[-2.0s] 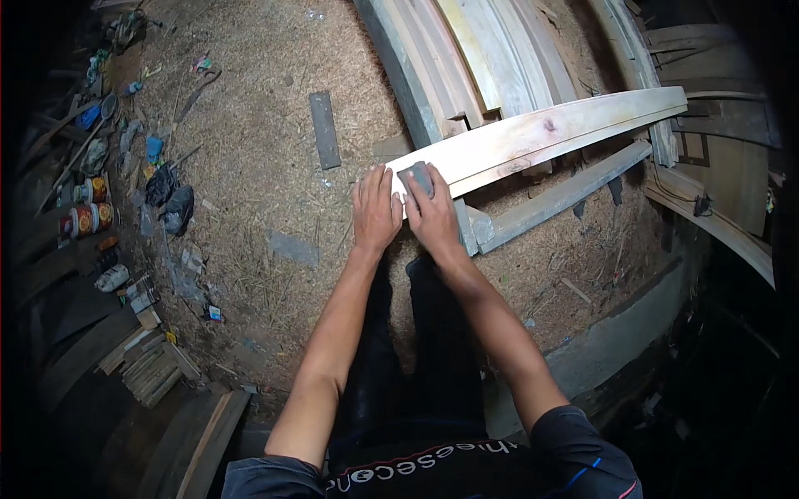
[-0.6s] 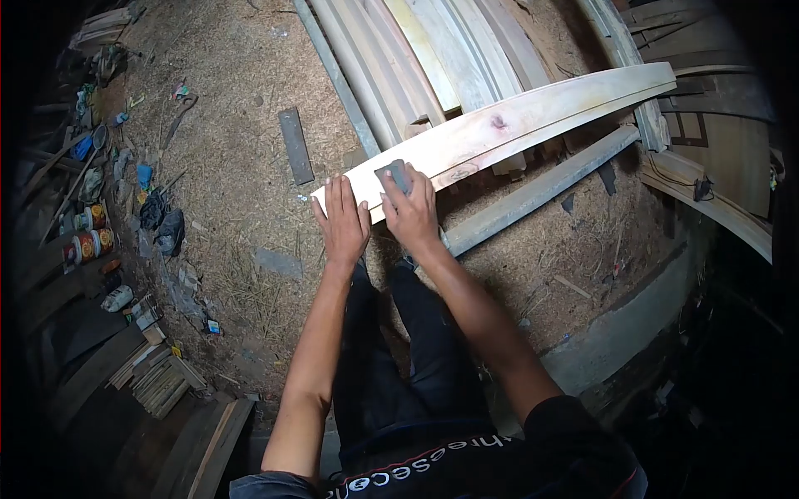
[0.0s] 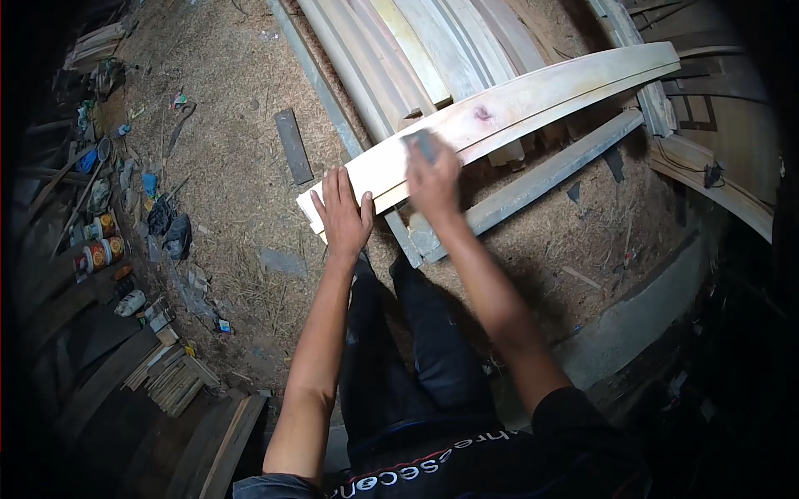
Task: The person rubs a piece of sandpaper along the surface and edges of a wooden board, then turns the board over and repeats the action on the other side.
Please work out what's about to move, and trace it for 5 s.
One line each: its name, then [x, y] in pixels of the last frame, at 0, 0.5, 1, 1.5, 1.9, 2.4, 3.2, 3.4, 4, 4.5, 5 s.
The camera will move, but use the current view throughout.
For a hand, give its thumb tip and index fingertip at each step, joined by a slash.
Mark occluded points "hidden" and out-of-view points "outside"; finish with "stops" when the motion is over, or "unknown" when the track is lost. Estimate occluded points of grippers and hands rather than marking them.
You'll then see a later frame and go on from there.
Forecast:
gray piece of sandpaper: [421, 146] [418, 149] [436, 139] [460, 128] [444, 142] [452, 136] [482, 117] [481, 120] [533, 91] [545, 87] [553, 80]
left hand: [367, 195]/[341, 168] [367, 194]/[341, 168] [368, 194]/[341, 168] [400, 174]/[380, 142] [416, 166]/[397, 132] [416, 165]/[397, 131] [438, 144]/[423, 114] [443, 138]/[427, 110] [477, 122]/[463, 93] [482, 117]/[467, 92] [492, 111]/[478, 86]
right hand: [408, 162]/[412, 140] [411, 158]/[411, 144] [424, 155]/[423, 132] [444, 143]/[447, 120] [437, 154]/[438, 130] [439, 151]/[444, 127] [471, 126]/[479, 103] [470, 132]/[474, 109] [519, 100]/[527, 81] [531, 97]/[540, 79] [540, 90]/[546, 70]

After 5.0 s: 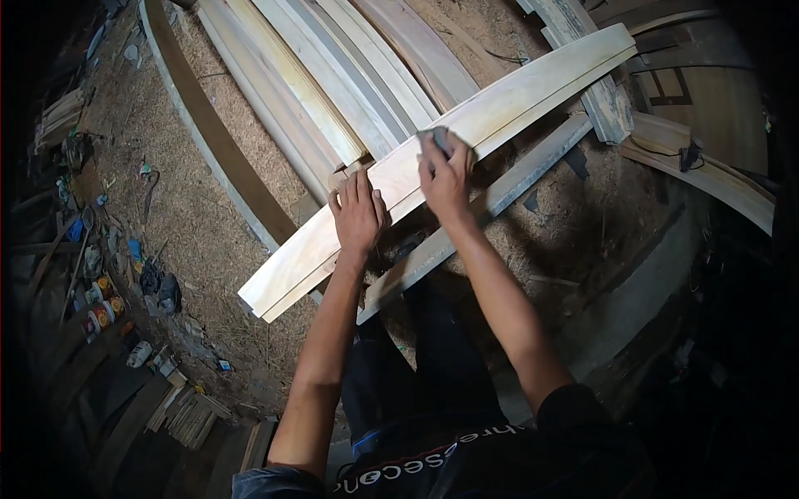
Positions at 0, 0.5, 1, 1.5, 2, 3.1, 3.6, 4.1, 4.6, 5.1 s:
gray piece of sandpaper: [436, 143] [421, 150] [429, 141] [448, 135] [472, 119] [481, 117] [493, 121] [499, 99] [521, 87] [542, 74]
left hand: [376, 193]/[359, 168] [375, 193]/[358, 169] [374, 196]/[358, 171] [375, 194]/[360, 170] [391, 183]/[373, 158] [403, 174]/[383, 151] [403, 175]/[384, 151] [425, 156]/[406, 133] [448, 136]/[430, 116] [454, 128]/[440, 110]
right hand: [422, 159]/[425, 135] [410, 166]/[412, 142] [416, 154]/[419, 132] [433, 148]/[440, 127] [457, 129]/[465, 110] [463, 128]/[472, 109] [479, 130]/[486, 110] [484, 109]/[494, 88] [506, 96]/[515, 79] [527, 82]/[535, 66]

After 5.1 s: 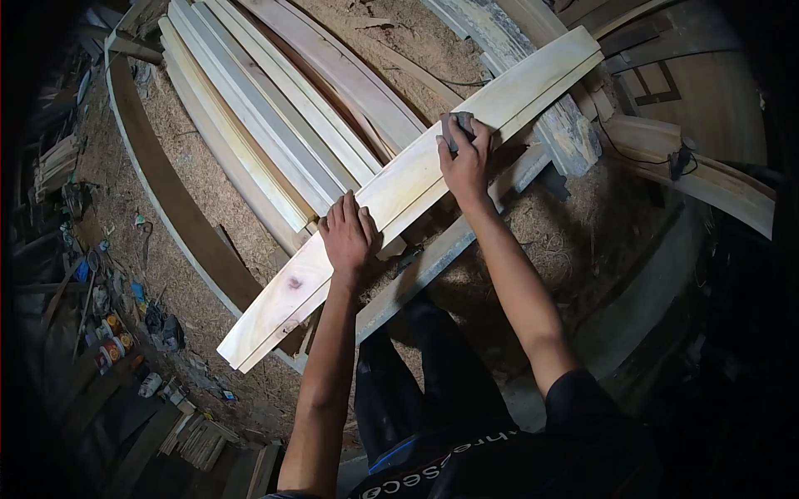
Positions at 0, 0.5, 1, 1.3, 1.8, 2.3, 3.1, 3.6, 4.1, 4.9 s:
gray piece of sandpaper: [458, 128] [464, 126] [481, 115] [453, 140] [454, 140] [443, 152] [436, 154] [438, 153] [454, 145] [496, 103]
left hand: [363, 210]/[349, 192] [365, 206]/[351, 188] [387, 187]/[372, 169] [386, 186]/[372, 169] [387, 186]/[372, 170] [387, 187]/[373, 171] [380, 205]/[365, 179] [380, 206]/[365, 180] [380, 205]/[365, 178] [418, 160]/[405, 137]
right hand: [440, 141]/[448, 120] [452, 138]/[457, 116] [463, 128]/[473, 107] [437, 157]/[442, 132] [438, 158]/[442, 134] [430, 169]/[434, 145] [421, 168]/[425, 146] [424, 166]/[428, 141] [436, 157]/[447, 136] [481, 115]/[487, 94]

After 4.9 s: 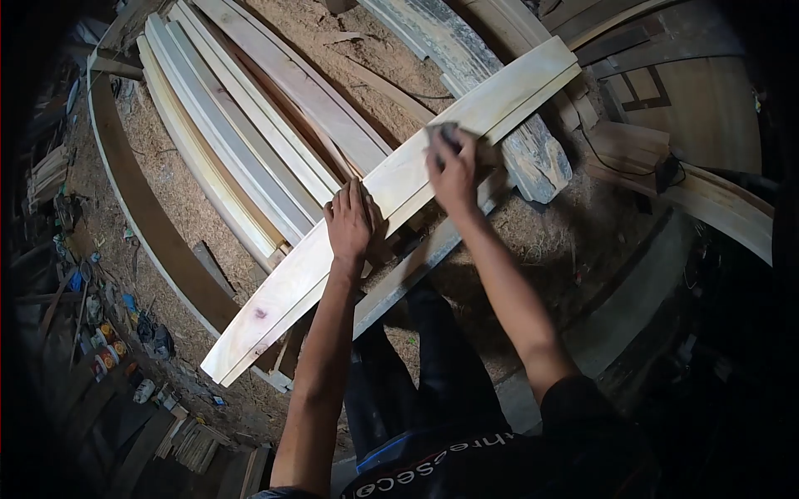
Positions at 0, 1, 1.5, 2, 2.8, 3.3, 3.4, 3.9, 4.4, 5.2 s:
gray piece of sandpaper: [443, 138] [473, 118] [456, 128] [442, 133] [445, 157] [457, 152] [477, 132] [476, 118] [473, 114] [476, 110]
left hand: [366, 199]/[353, 177] [390, 179]/[376, 160] [390, 178]/[377, 160] [389, 177]/[376, 160] [395, 173]/[378, 156] [417, 154]/[402, 138] [417, 154]/[402, 140] [422, 145]/[408, 133] stops
right hand: [427, 153]/[434, 129] [459, 134]/[463, 112] [442, 146]/[447, 122] [427, 152]/[431, 128] [434, 172]/[438, 147] [447, 168]/[452, 143] [461, 148]/[467, 124] [465, 136]/[469, 112] [459, 133]/[463, 108] [462, 124]/[470, 102]

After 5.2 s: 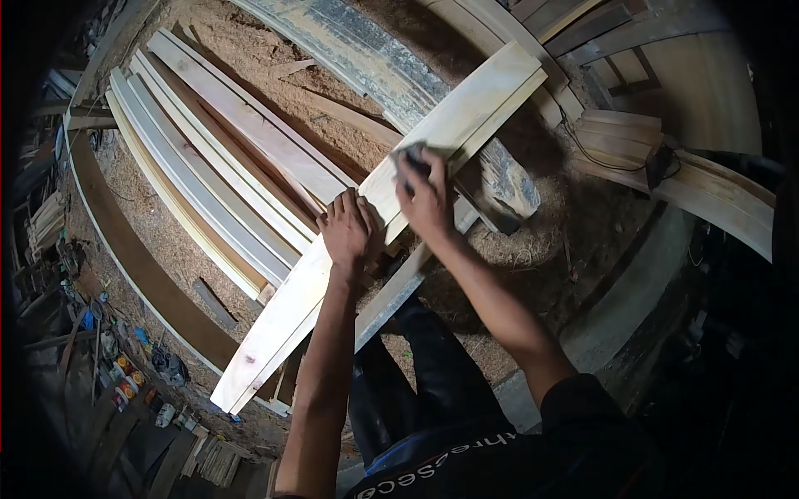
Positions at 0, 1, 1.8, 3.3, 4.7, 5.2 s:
gray piece of sandpaper: [411, 161] [396, 194] [403, 166] [439, 120] [455, 112] [464, 108]
left hand: [361, 201]/[350, 189] [363, 207]/[348, 190] [360, 219]/[344, 196] [387, 172]/[374, 162] [388, 179]/[374, 163] [402, 169]/[384, 148]
right hand: [398, 180]/[402, 154] [384, 215]/[385, 188] [393, 181]/[396, 157] [426, 139]/[433, 111] [445, 129]/[448, 104] [451, 126]/[455, 100]

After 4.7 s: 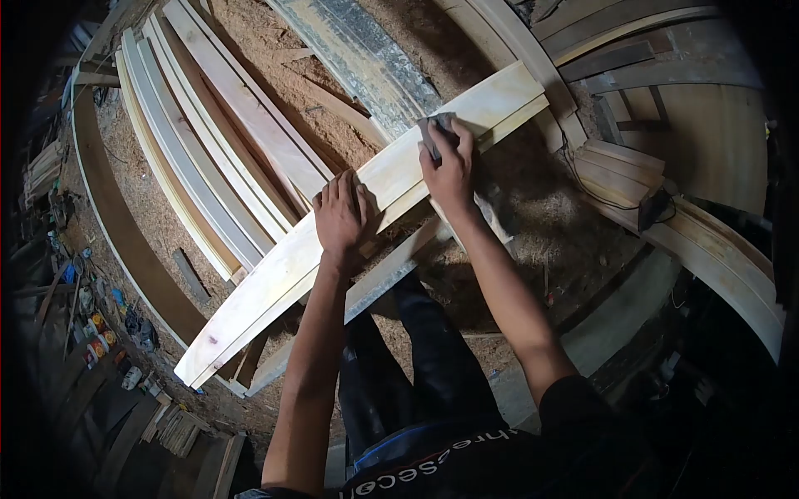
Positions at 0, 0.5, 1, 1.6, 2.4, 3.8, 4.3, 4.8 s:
gray piece of sandpaper: [438, 131] [449, 128] [483, 109] [505, 99] [488, 100] [495, 107] [483, 112] [478, 105]
left hand: [361, 189]/[349, 171] [377, 180]/[362, 157] [400, 159]/[386, 139] [417, 147]/[405, 125] [432, 139]/[417, 116] [440, 130]/[428, 109] stops
right hand: [426, 147]/[432, 122] [433, 145]/[440, 118] [469, 123]/[476, 100] [489, 112]/[499, 90] [476, 116]/[480, 92] [481, 121]/[490, 99] [469, 131]/[474, 106] [471, 120]/[474, 97]

